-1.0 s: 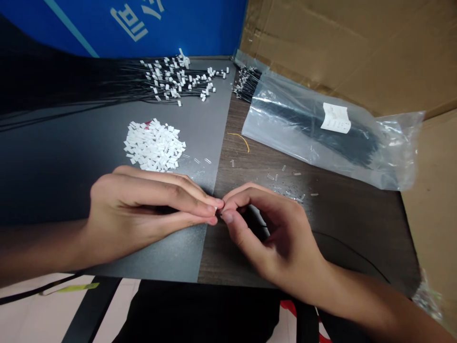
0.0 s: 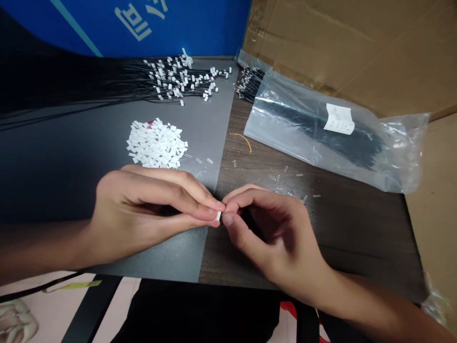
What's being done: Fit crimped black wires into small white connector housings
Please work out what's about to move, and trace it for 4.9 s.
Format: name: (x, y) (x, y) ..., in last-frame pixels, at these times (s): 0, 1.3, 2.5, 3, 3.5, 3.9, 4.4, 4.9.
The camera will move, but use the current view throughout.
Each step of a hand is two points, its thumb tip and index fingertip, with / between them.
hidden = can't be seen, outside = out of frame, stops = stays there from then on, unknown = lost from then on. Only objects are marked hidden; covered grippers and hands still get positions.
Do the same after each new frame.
black crimped wire: (331, 244) (186, 166) hidden hidden hidden hidden hidden hidden
small white connector housing: (218, 216) (99, 28) hidden hidden hidden hidden hidden hidden
black crimped wire: hidden hidden hidden hidden hidden hidden (270, 186) (268, 197)
left hand: (218, 215)/(227, 227) (98, 31)/(88, 44) (181, 84)/(192, 83) (173, 155)/(180, 167) (174, 155)/(174, 168) (173, 157)/(174, 169) (230, 199)/(221, 193) (226, 207)/(224, 198)
right hand: (210, 225)/(222, 230) (218, 224)/(220, 236) (248, 30)/(238, 34) unknown

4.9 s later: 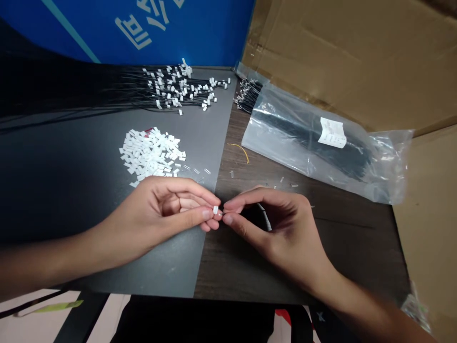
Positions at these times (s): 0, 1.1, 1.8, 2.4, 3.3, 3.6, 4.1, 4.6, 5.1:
black crimped wire: (265, 212) (264, 221) (263, 225) (264, 223) (265, 229) (320, 226) (320, 226) (318, 225) (315, 225)
small white connector housing: (216, 210) (212, 213) (214, 216) (215, 211) (214, 215) (214, 220) (216, 223) (218, 231) (218, 235)
left hand: (223, 221)/(221, 211) (222, 230)/(213, 220) (225, 233)/(212, 226) (224, 223)/(218, 213) (218, 225)/(217, 231) (220, 226)/(213, 237) (225, 227)/(217, 232) (221, 233)/(228, 245) (219, 242)/(228, 247)
right hand: (213, 221)/(217, 214) (207, 236)/(219, 222) (202, 241)/(218, 224) (201, 237)/(221, 224) (200, 242)/(221, 227) (196, 251)/(222, 233) (197, 251)/(226, 232) (198, 271)/(228, 231) (199, 274)/(240, 238)

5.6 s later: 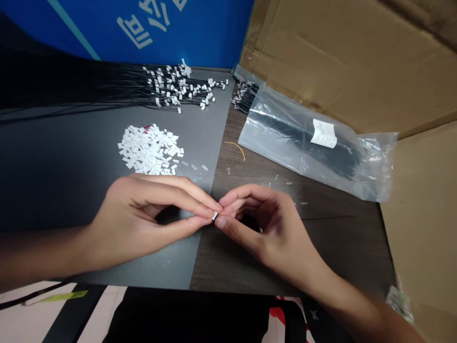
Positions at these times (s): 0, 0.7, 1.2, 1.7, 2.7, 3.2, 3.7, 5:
black crimped wire: (314, 218) (305, 225) (144, 184) outside hidden hidden hidden hidden
small white connector housing: (214, 216) (207, 208) outside outside hidden hidden hidden hidden
left hand: (212, 213)/(222, 224) (211, 205)/(207, 214) outside outside (176, 161)/(178, 172) (168, 154)/(176, 169) (177, 158)/(178, 168) (213, 230)/(230, 238)
right hand: (195, 243)/(216, 213) (198, 232)/(211, 218) (195, 251)/(178, 242) (250, 94)/(243, 92) unknown

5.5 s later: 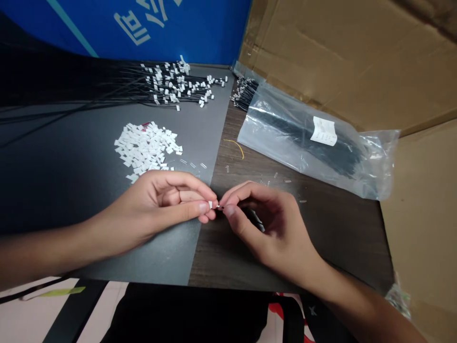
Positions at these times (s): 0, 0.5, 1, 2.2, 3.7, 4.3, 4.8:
black crimped wire: (257, 219) (256, 223) (257, 225) (255, 228) hidden hidden hidden
small white connector housing: (211, 204) (210, 201) (210, 203) (210, 218) (211, 224) (211, 221) (211, 219)
left hand: (223, 215)/(216, 208) (220, 215)/(215, 203) (221, 219)/(206, 207) (219, 226)/(208, 230) (216, 225)/(213, 237) (216, 219)/(208, 235) (216, 218)/(208, 234)
right hand: (212, 213)/(221, 220) (204, 217)/(221, 220) (202, 218)/(222, 221) (208, 237)/(219, 238) (205, 242)/(221, 242) (199, 239)/(215, 237) (194, 234)/(215, 237)

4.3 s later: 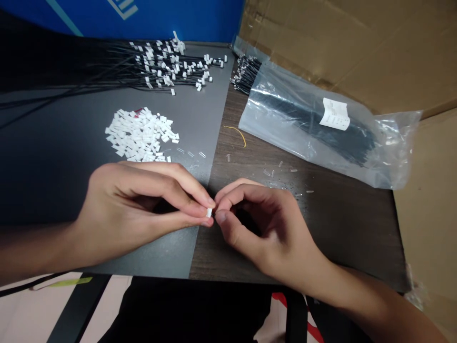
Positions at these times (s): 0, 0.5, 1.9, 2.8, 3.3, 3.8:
black crimped wire: hidden hidden (321, 252) (199, 165) (87, 148) outside
small white connector housing: (209, 212) (210, 210) (212, 210) (153, 83) (124, 5) outside
left hand: (216, 211)/(206, 228) (216, 210)/(207, 227) (213, 211)/(208, 229) (167, 90)/(147, 88) outside outside
right hand: (196, 232)/(215, 230) (190, 227)/(215, 230) (201, 225)/(212, 223) (208, 230)/(204, 224) (236, 166)/(228, 171) (241, 89)/(236, 91)

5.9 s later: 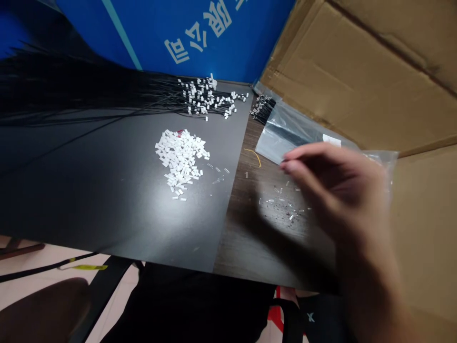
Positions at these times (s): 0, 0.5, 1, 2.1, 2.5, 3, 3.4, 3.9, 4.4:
black crimped wire: hidden (263, 204) (281, 216) (269, 218) (272, 218) (272, 216) (267, 217) (263, 218) (259, 218)

